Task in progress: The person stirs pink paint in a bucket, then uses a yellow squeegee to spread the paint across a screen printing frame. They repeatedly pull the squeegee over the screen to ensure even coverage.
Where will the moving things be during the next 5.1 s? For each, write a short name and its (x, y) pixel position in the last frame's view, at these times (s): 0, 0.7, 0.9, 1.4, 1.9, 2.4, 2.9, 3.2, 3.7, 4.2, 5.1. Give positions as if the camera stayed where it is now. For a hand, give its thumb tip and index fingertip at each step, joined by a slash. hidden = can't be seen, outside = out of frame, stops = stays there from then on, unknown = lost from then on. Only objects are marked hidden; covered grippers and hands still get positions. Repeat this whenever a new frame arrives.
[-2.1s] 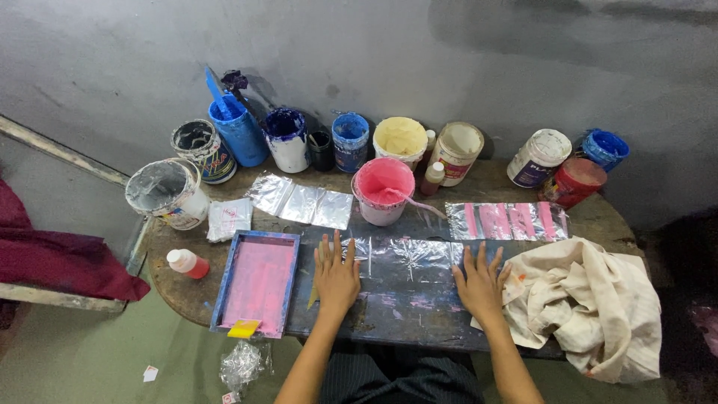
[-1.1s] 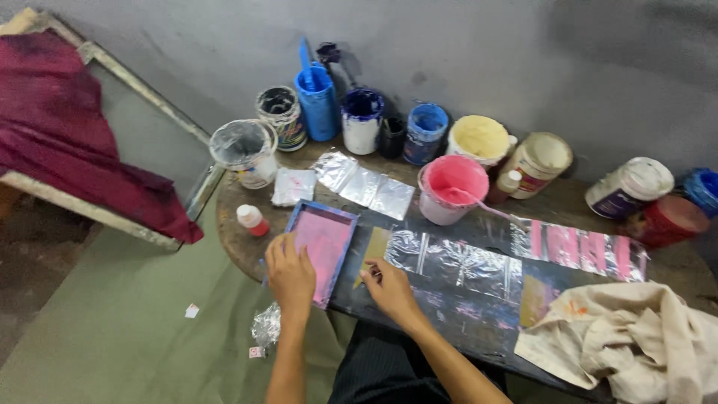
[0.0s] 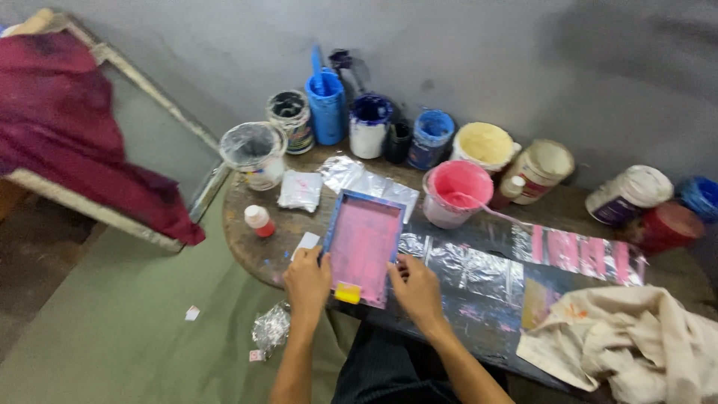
blue screen printing frame: (363, 247) (491, 278) (493, 277) (494, 279) (496, 281) (499, 280) (501, 281) (502, 282) (501, 280) (497, 281) (505, 283)
yellow squeegee: (348, 293) (468, 321) (468, 318) (465, 324) (465, 325) stops
red paint jar: (666, 228) (666, 228) (666, 228) (666, 228) (666, 228) (706, 232) outside outside (664, 210) (609, 187) (600, 189)
pink-striped plastic bag strip: (580, 254) (580, 254) (580, 254) (566, 249) (580, 260) stops
left hand: (327, 255)/(321, 251) (437, 281)/(430, 275) (439, 279)/(432, 272) (438, 283)/(432, 276) (441, 283)/(433, 274) (440, 285)/(434, 275) (440, 285)/(435, 277) (441, 285)/(436, 276) stops
right hand: (387, 266)/(395, 259) (503, 296)/(511, 292) (526, 282)/(522, 276) (632, 271)/(645, 257) (640, 274)/(657, 283) (648, 240)/outside (669, 254)/outside (666, 256)/outside (597, 221)/(664, 221) (562, 195)/(615, 205) (627, 258)/(614, 255)

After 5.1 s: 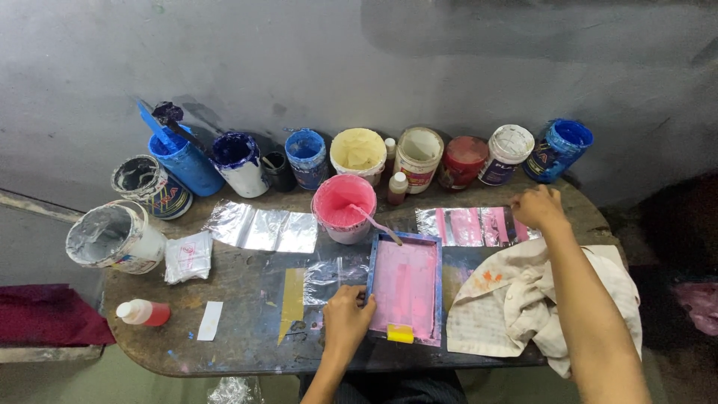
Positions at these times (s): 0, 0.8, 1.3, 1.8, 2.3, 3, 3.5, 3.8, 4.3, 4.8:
blue screen printing frame: (405, 287) (403, 286) (406, 282) (403, 286) (411, 277) (418, 270) stops
yellow squeegee: (401, 333) (398, 332) (403, 329) (406, 336) (417, 326) (425, 315) stops
pink-striped plastic bag strip: (478, 226) (483, 209) (487, 204) stops
left hand: (372, 298)/(365, 289) (371, 297)/(364, 290) (374, 295)/(367, 288) (372, 302)/(365, 299) (382, 293)/(374, 290) (390, 286)/(382, 282) (389, 287)/(382, 282) (389, 286)/(382, 281) (391, 285)/(381, 280) (406, 280)/(389, 254)
right hand: (517, 205)/(509, 204) (520, 185)/(520, 185) (495, 219)/(491, 222) (434, 302)/(440, 285) (443, 293)/(445, 276) (448, 282)/(452, 268) (475, 299)/(481, 280) (480, 288)/(484, 278) (446, 290)/(452, 281) (440, 262)/(447, 249)

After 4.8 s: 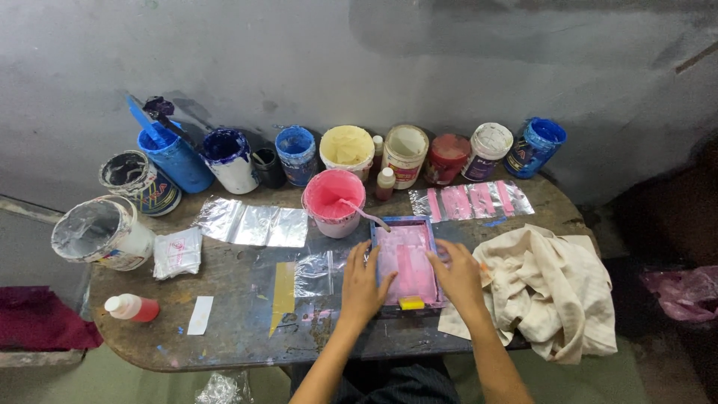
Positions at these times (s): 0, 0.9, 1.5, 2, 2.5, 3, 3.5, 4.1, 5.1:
pink-coated stirring stick: (363, 214) (376, 209) (381, 212) (393, 210) (393, 212) (401, 212) (410, 210) (462, 227) (481, 266)
left hand: (395, 274)/(378, 249) (403, 311)/(374, 258) (407, 315)/(374, 258) (398, 299)/(384, 262) (400, 301)/(383, 263) (399, 299)/(383, 261) stops
right hand: (427, 255)/(434, 243) (384, 213)/(377, 209) (395, 216)/(387, 212) (409, 213)/(401, 209) (411, 215)/(403, 210) (423, 213)/(413, 210) (440, 204)/(422, 216) (507, 234)/(491, 232) (512, 265)/(499, 267)

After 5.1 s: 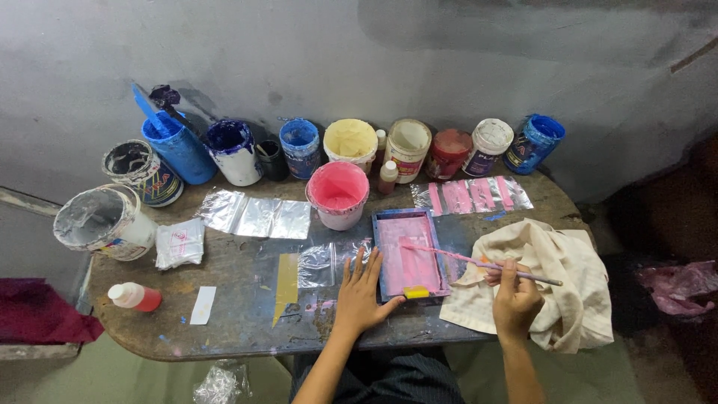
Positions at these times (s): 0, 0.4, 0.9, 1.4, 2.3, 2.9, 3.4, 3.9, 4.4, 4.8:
yellow squeegee: (416, 292) (416, 292) (416, 292) (416, 292) (406, 237) (415, 273) (405, 235) (413, 275) (406, 233) (407, 248)
pink-coated stirring stick: (480, 263) (493, 260) (414, 198) (381, 200) stops
right hand: (511, 261)/(498, 264) (530, 257)/(514, 260) (439, 195)/(429, 197) (416, 289)/(410, 270) (411, 240)/(405, 238) (423, 277)/(416, 275) (411, 237)/(406, 237) (422, 278)/(415, 277) (413, 234)/(408, 233) (419, 250)/(410, 249)

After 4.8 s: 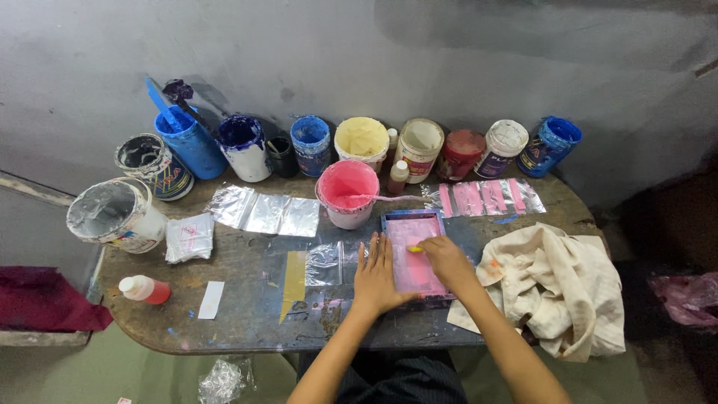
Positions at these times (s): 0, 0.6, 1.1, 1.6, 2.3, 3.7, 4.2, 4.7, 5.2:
yellow squeegee: (415, 248) (422, 256) (416, 243) (425, 269) (416, 246) (422, 251) (420, 255) (427, 279) (415, 235)
left hand: (423, 300)/(388, 242) (425, 300)/(389, 243) (425, 301)/(389, 243) (424, 305)/(390, 243) (422, 303)/(391, 261) stops
right hand: (427, 250)/(418, 249) (430, 261)/(423, 260) (424, 245)/(417, 246) (433, 274)/(426, 274) (424, 250)/(418, 246) (430, 253)/(427, 248) (431, 259)/(421, 251) (431, 280)/(422, 282) (426, 234)/(418, 232)

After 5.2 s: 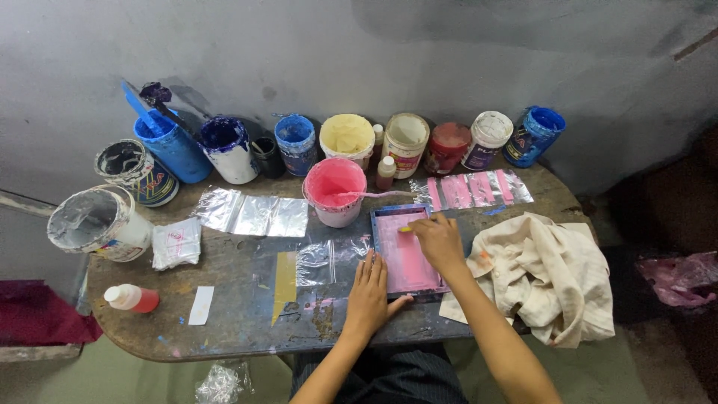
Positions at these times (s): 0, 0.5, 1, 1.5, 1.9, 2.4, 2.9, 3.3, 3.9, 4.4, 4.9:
yellow squeegee: (406, 229) (413, 270) (405, 224) (412, 268) (415, 253) (408, 238) (416, 263) (409, 243) (414, 248) (408, 246) (417, 268)
right hand: (417, 228)/(409, 226) (426, 275)/(416, 267) (416, 227)/(409, 225) (424, 274)/(414, 266) (423, 254)/(417, 253) (418, 241)/(412, 236) (419, 265)/(417, 263) (418, 246)/(414, 243) (422, 246)/(415, 247) (419, 248)/(411, 241) (424, 270)/(418, 267)

